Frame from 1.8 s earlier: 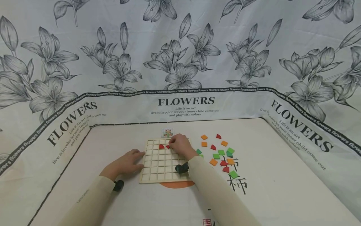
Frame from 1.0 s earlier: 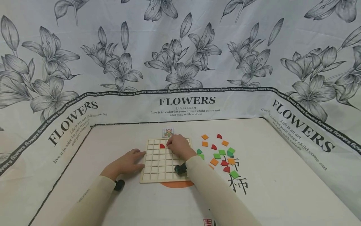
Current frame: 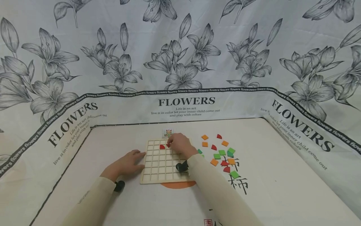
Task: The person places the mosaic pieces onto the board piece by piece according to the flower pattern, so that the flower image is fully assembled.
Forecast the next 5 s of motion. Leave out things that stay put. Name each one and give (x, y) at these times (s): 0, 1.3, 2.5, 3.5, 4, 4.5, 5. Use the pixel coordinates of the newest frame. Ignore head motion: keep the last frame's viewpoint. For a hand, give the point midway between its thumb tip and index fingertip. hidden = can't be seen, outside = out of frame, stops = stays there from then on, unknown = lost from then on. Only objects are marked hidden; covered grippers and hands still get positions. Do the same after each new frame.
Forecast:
orange square tile: (205, 144) (205, 144) (205, 144) (185, 145) (172, 148) (168, 151) (168, 151)
right hand: (175, 144) (199, 136) (211, 143) (190, 145) (176, 149) stops

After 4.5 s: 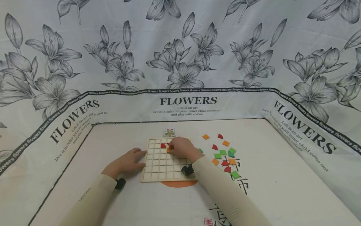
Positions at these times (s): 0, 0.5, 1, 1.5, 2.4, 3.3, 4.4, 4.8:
orange square tile: (226, 143) (226, 143) (226, 143) (226, 143) (225, 143) (208, 139) (170, 147) (165, 148)
right hand: (176, 150) (176, 150) (199, 139) (216, 137) (230, 143) (212, 140) (175, 147) (169, 149)

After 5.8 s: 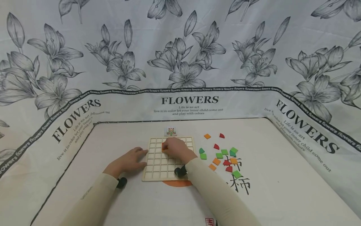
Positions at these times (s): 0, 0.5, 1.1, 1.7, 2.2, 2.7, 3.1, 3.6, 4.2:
orange square tile: (207, 136) (207, 136) (206, 136) (206, 136) (208, 135) (205, 138) (197, 141) (186, 145) (177, 149)
right hand: (169, 150) (178, 144) (197, 136) (210, 136) (212, 137) (208, 140) (201, 142) (190, 147) (183, 148)

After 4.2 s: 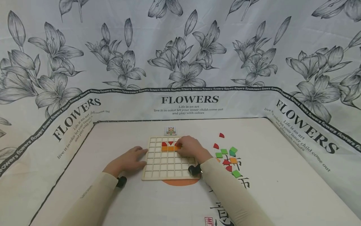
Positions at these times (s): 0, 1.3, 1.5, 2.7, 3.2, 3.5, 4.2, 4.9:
orange square tile: hidden hidden hidden (215, 160) (215, 159) (211, 156) (185, 151) (172, 152)
right hand: (183, 148) (194, 148) (199, 149) (218, 160) (218, 158) (213, 158) (188, 152) (176, 153)

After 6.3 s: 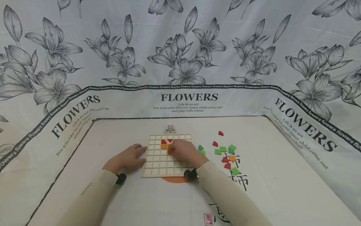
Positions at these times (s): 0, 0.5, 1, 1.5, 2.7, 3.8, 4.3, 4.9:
dark green quarter-circle tile: (201, 148) (200, 148) (199, 148) (199, 148) (194, 149) (182, 150) (178, 149) (176, 151)
right hand: (176, 152) (194, 145) (203, 145) (204, 149) (199, 147) (189, 150) (185, 151) (182, 152)

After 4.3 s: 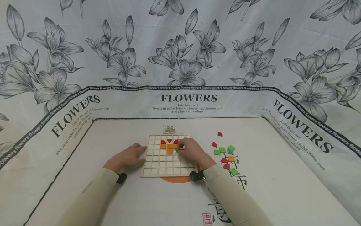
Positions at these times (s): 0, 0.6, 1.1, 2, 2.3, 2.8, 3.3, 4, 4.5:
right hand: (184, 151) (182, 153) (181, 152) (202, 148) (217, 148) (232, 150) stops

